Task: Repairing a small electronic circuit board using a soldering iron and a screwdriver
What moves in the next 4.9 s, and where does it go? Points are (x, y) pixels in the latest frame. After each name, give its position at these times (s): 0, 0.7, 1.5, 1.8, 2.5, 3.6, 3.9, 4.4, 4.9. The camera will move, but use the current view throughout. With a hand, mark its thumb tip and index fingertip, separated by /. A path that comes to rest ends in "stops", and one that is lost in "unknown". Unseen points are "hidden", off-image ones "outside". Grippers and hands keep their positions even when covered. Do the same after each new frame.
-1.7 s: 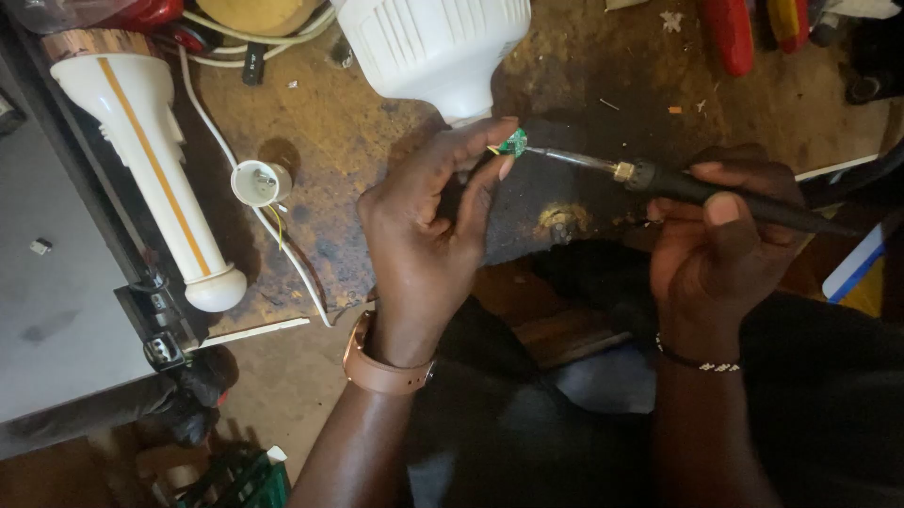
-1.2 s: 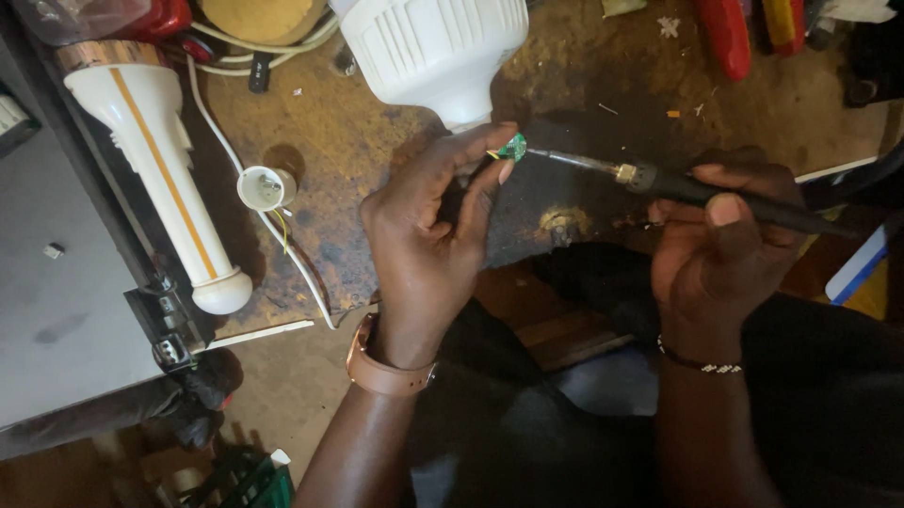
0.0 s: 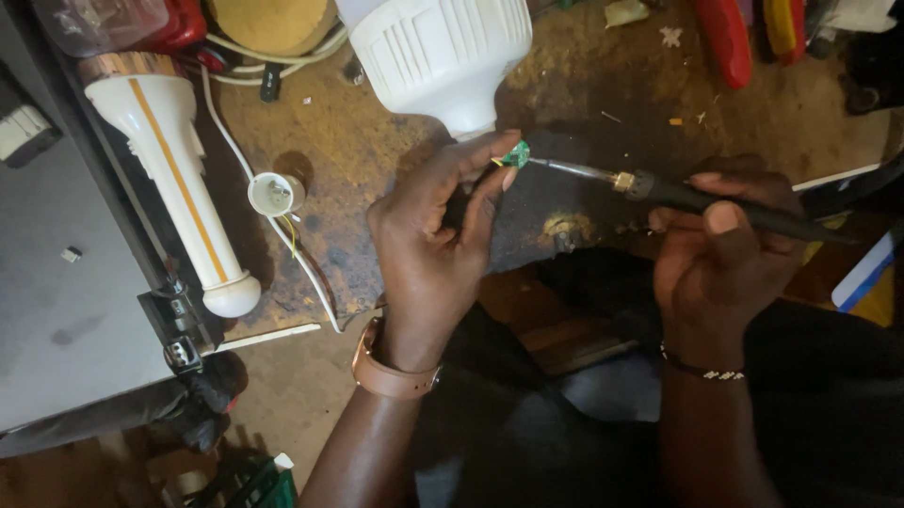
small green circuit board: (517, 155) (520, 156) (501, 146) stops
black-handled soldering iron: (674, 193) (687, 192) (674, 178) (668, 179) (716, 168) (709, 163) (713, 167) (673, 185) (661, 190)
left hand: (506, 174)/(511, 138) (506, 169)/(512, 141) (480, 161)/(494, 136) (486, 160)/(490, 134) (492, 163)/(492, 135) stops
right hand: (718, 210)/(709, 192) (735, 203)/(719, 187) (727, 170)/(708, 178) (716, 172)/(698, 179) (769, 166)/(774, 186) (763, 161)/(742, 168) (775, 159)/(755, 170) (722, 201)/(706, 188) (705, 203)/(697, 191)

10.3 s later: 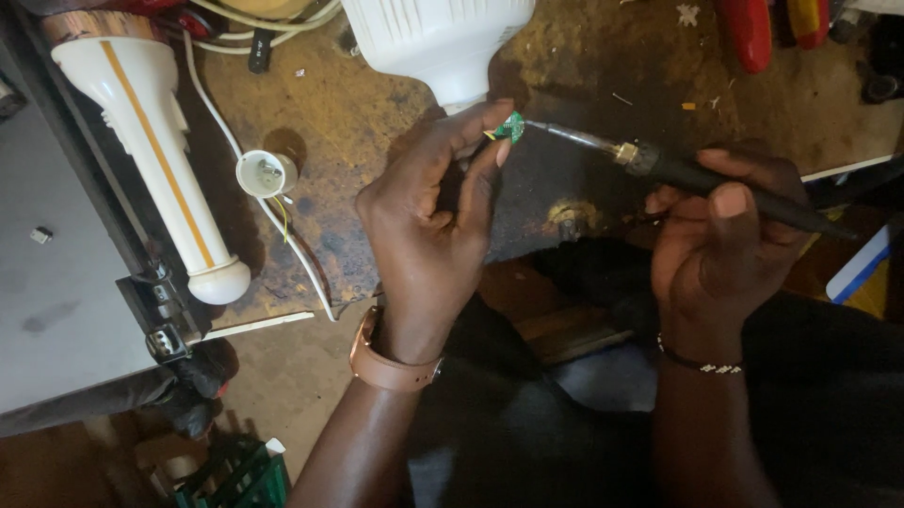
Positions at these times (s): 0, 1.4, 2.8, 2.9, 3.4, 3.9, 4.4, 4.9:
black-handled soldering iron: (677, 171) (697, 159) (739, 168) (738, 169) (716, 157) (677, 172) stops
right hand: (730, 192)/(717, 171) (766, 172)/(738, 166) (816, 150)/(798, 166) (810, 168)/(794, 170) (818, 173)/(755, 149) (733, 191)/(707, 170) stops

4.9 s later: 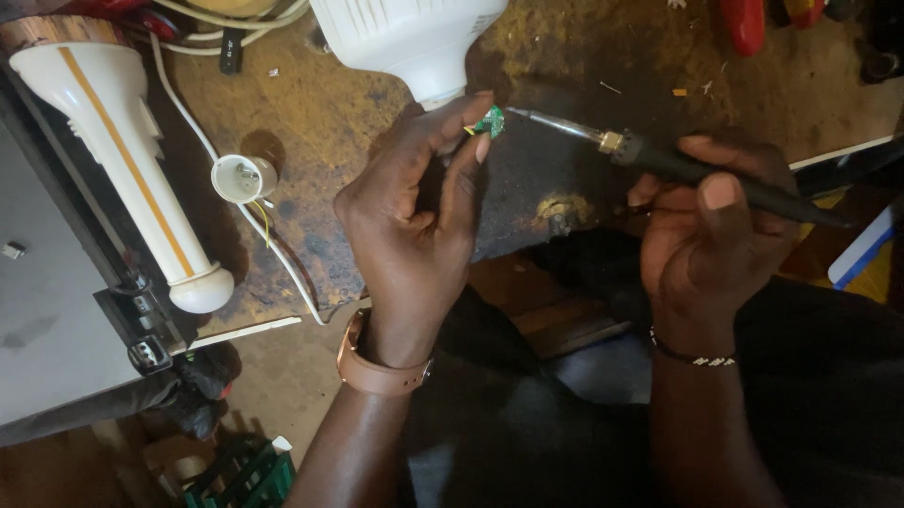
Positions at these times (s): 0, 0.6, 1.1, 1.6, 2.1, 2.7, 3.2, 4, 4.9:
black-handled soldering iron: (662, 161) (660, 168) (662, 166) (659, 168) (661, 167) (662, 167) (682, 156) (675, 172) (657, 171)
left hand: (478, 141)/(478, 108) (477, 140)/(477, 105) (475, 139)/(480, 113) (472, 138)/(479, 111) (474, 139)/(480, 113) (474, 140)/(477, 108) (482, 145)/(485, 100) (460, 136)/(479, 128) (468, 136)/(481, 134)
right hand: (716, 182)/(696, 160) (711, 180)/(692, 159) (716, 183)/(703, 166) (711, 183)/(694, 161) (714, 183)/(696, 164) (712, 186)/(702, 167) (743, 181)/(723, 154) (735, 192)/(715, 163) (691, 203)/(703, 168)

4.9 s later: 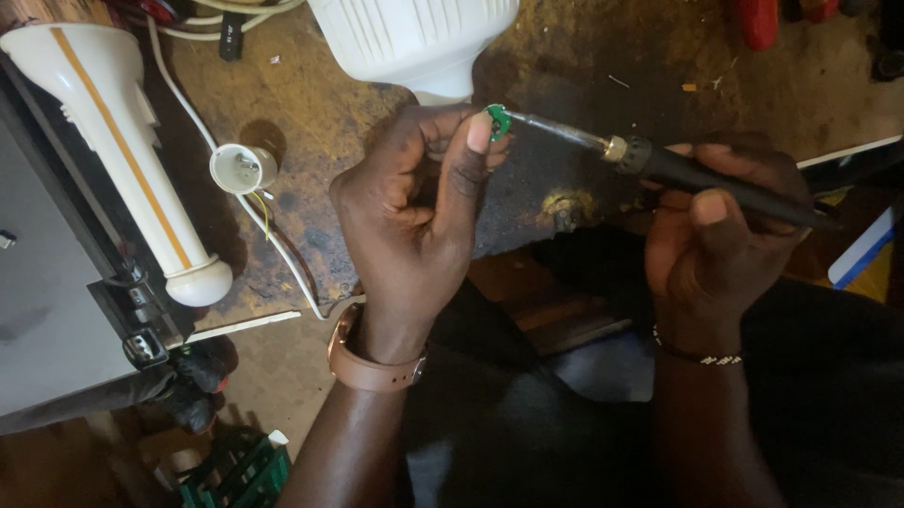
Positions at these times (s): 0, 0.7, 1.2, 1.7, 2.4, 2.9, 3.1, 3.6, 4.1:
black-handled soldering iron: (668, 167) (672, 164) (668, 165) (673, 166) (669, 165) (672, 164) (668, 164) (686, 159) (676, 166)
right hand: (703, 200)/(715, 165) (709, 199)/(725, 170) (706, 198)/(720, 169) (710, 198)/(725, 166) (708, 198)/(724, 168) (714, 194)/(722, 162) (708, 197)/(719, 167) (730, 191)/(740, 156) (716, 195)/(727, 163)

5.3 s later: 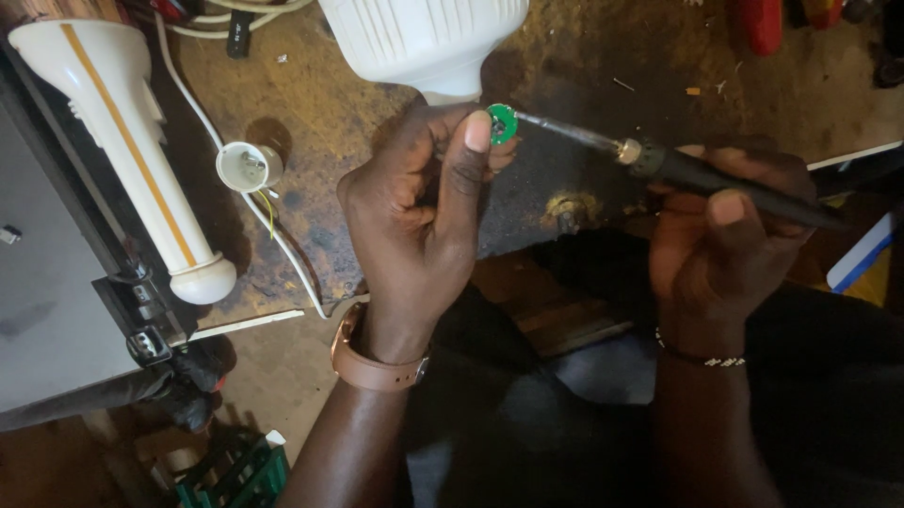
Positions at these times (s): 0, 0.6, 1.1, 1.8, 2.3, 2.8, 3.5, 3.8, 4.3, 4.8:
black-handled soldering iron: (679, 168) (704, 159) (706, 159) (697, 156) (673, 167) stops
large white LED bulb: (425, 32) (437, 17) stops
left hand: (482, 128)/(499, 128) (492, 127)/(498, 111) (487, 140)/(494, 100) (487, 130)/(496, 94) (490, 136)/(487, 92) (493, 130)/(488, 95) (493, 132)/(491, 95) (495, 130)/(491, 95) (495, 132)/(488, 95) (494, 131)/(494, 99)
right hand: (718, 199)/(737, 171) (753, 190)/(763, 157) (752, 186)/(762, 150) (760, 182)/(746, 152) (732, 182)/(729, 165) (728, 180)/(723, 164) (730, 182)/(730, 165) (735, 180)/(725, 164) stops

